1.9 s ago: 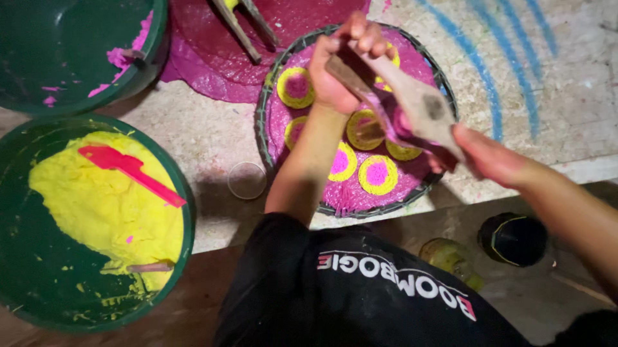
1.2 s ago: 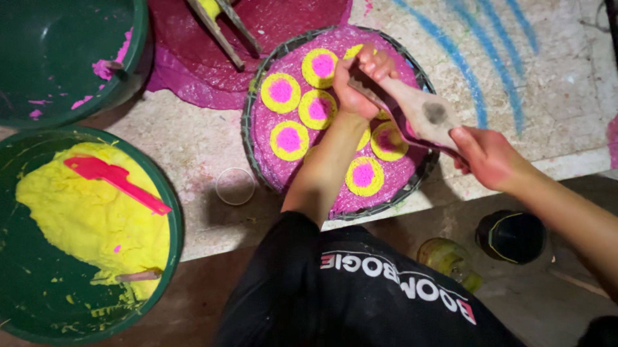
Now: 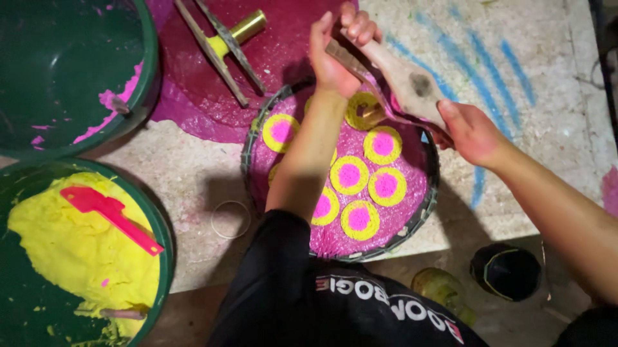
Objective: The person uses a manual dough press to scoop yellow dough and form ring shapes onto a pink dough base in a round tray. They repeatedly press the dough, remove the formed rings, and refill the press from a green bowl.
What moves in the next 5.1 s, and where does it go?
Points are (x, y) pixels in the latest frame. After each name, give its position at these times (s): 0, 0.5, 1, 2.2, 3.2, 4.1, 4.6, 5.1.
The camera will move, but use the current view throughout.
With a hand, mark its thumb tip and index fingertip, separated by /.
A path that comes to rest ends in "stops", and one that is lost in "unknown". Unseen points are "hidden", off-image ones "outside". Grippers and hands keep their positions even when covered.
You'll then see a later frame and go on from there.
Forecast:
wooden dough press with pink dough: (401, 89) (386, 84) (346, 15) (341, 30) stops
round woven tray with pink liners: (340, 169) (340, 169) (340, 169) (340, 169) (340, 169) (340, 169) (359, 160) (347, 183)
pink sheet with ten dough rounds: (340, 169) (340, 169) (340, 169) (354, 155) (432, 105) (486, 59) stops
left hand: (328, 17)/(344, 27) (311, 29)/(325, 39) (219, 127)/(220, 107) (283, 163)/(279, 155) (390, 70)/(388, 64) (342, 108)/(340, 94) (276, 190)/(257, 179) (257, 214)/(241, 198)
right hand: (445, 104)/(435, 135) (419, 98)/(422, 116) (370, 46)/(383, 42) (424, 142)/(428, 132) (568, 73)/(572, 75) (516, 146)/(516, 139) (434, 159)/(447, 137) (379, 148)/(398, 119)

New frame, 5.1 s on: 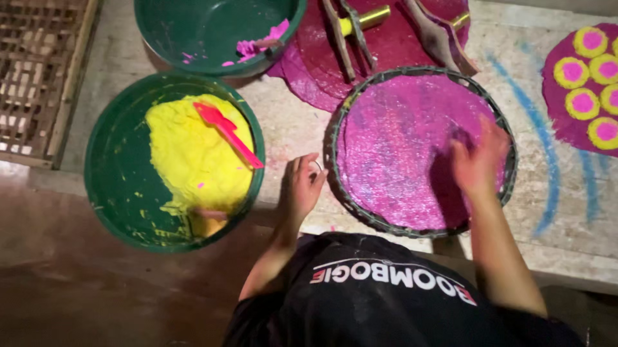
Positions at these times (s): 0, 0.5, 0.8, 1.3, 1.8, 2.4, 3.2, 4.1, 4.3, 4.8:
wooden dough press with yellow dough: (351, 25) (351, 25) (424, 40) (426, 140) (380, 148) (379, 145) (411, 114) (496, 163) (463, 159) (369, 172)
thin white ring mold: (312, 173) (312, 173) (349, 154) (374, 118) stops
left hand: (324, 175)/(316, 157) (296, 193)/(297, 191) (334, 173)/(336, 169) (343, 103)/(379, 89) (308, 100)/(330, 112) (316, 99)/(330, 114) (362, 122)/(364, 112) (438, 188)/(452, 129) (444, 209)/(462, 178) (364, 235)/(366, 206)
right hand: (453, 146)/(481, 120) (349, 56)/(373, 32) (424, 53)/(422, 29) (469, 168)/(448, 190) (412, 159)/(421, 180) (404, 156)/(419, 162) (438, 140)/(440, 148) (506, 199)/(465, 214) (460, 197)/(438, 225) (382, 219)/(385, 239)

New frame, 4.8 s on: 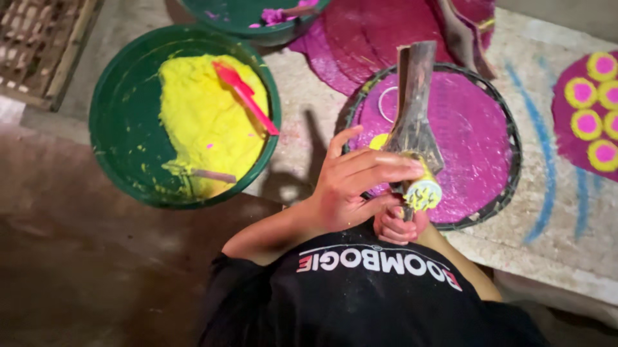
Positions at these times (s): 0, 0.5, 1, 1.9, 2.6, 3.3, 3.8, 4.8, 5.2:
wooden dough press with yellow dough: (413, 145) (233, 61) (157, 42) (200, 202) (207, 141) (211, 138) (205, 146) (101, 140) (109, 139)
left hand: (405, 201)/(417, 171) (161, 1)/(166, 22) (59, 6)/(88, 23) (211, 194)/(235, 175) (170, 178)/(201, 153) (217, 180)/(228, 150) (214, 186)/(227, 161) (76, 153)/(79, 122) (131, 144)/(95, 125)
right hand: (402, 200)/(403, 219) (277, 61)/(295, 100) (186, 49)/(214, 46) (216, 199)/(211, 166) (286, 77)/(274, 72) (253, 135)/(235, 136) (267, 133)/(234, 151) (228, 169)/(230, 163) (234, 168)/(231, 160)

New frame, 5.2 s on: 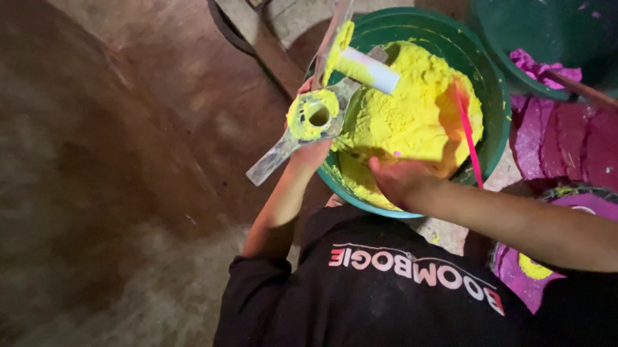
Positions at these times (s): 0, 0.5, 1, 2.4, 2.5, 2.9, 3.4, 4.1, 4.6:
wooden dough press with yellow dough: (321, 96) (314, 94) (310, 64) (387, 102) (391, 98) (392, 127) (397, 112) (390, 53) (400, 55)
wooden scooping stick: hidden (393, 99) (416, 170) (489, 104) (478, 97) hidden hidden (459, 117) (455, 116)
left hand: (336, 111)/(318, 78) (334, 107)/(310, 80) (329, 76)/(305, 48) (391, 124)/(392, 93) (395, 121)/(393, 92) (403, 134)/(406, 109) (411, 131)/(416, 85) (392, 72)/(390, 37) (379, 60)/(389, 16)
right hand: (381, 177)/(378, 166) (422, 112)/(398, 101) (456, 192)/(412, 164) (517, 116)/(498, 92) (507, 115)/(499, 101) (439, 159)/(424, 134) (446, 141)/(438, 121) (455, 138)/(453, 121) (463, 130)/(455, 115)

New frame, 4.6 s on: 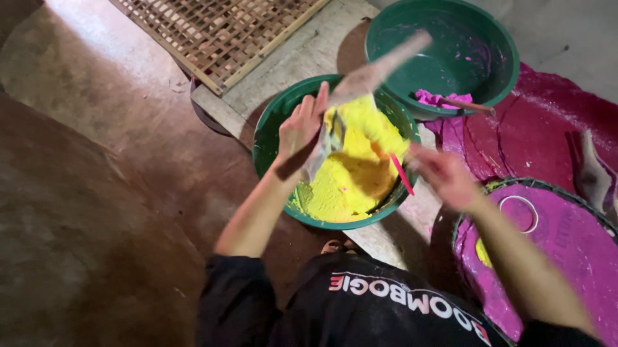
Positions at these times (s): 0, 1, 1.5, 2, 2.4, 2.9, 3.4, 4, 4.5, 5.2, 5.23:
wooden dough press with yellow dough: (340, 111) (490, 209) (525, 288) (562, 289) outside outside (536, 286) (534, 238) (538, 227) (613, 282) outside
round woven tray with pink liners: (543, 265) (543, 265) (543, 265) (543, 265) (521, 274) (559, 279) stops
thin white ring mold: (518, 214) (518, 214) (518, 214) (518, 214) (518, 214) (504, 240) (510, 247) stops
wooden scooping stick: (398, 154) (391, 167) (388, 174) stops
left hand: (324, 117)/(323, 83) (425, 237)/(437, 205) (493, 300)/(519, 272) (504, 240)/(528, 212) (460, 231)/(458, 213) (486, 254)/(491, 250) (526, 197)/(578, 216) (499, 164)/(509, 171) (511, 160)/(517, 167) (512, 242)/(531, 208) (499, 248)/(525, 212)
right hand: (409, 164)/(400, 152) (617, 189)/(550, 129) (535, 316)/(563, 292) outside/(528, 327) outside outside/(577, 346) (562, 334)/(504, 329) (559, 268)/(534, 299) (559, 260)/(541, 271) outside/(600, 342) outside/(602, 340)

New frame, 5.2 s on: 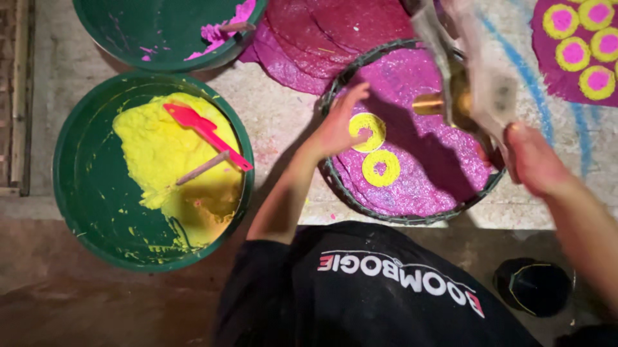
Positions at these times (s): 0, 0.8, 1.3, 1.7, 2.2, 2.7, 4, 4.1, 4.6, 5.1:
wooden dough press with yellow dough: (473, 92) (526, 146) (523, 147) (497, 131) (437, 122) (366, 103) (475, 99) (485, 108) (500, 144) (503, 143)
round woven tray with pink liners: (412, 132) (412, 132) (422, 143) (425, 138) stops
thin white ring mold: (365, 133) (374, 118) (377, 120) (375, 122) (367, 126) stops
left hand: (368, 133)/(366, 83) (369, 142)/(372, 94) (336, 133)/(327, 110) (361, 142)/(365, 136) (366, 118)/(360, 89) (285, 56)/(309, 71) (368, 145)/(368, 129) (367, 150)/(368, 136) (358, 135)/(366, 133) (349, 145)/(365, 139)
right hand: (511, 124)/(483, 146) (553, 198)/(493, 171) (548, 198)/(492, 171) (530, 183)/(473, 159) (465, 153)/(441, 170) (397, 114)/(405, 132) (509, 128)/(479, 150) (519, 144)/(475, 151) (526, 180)/(475, 179) (528, 181)/(477, 182)

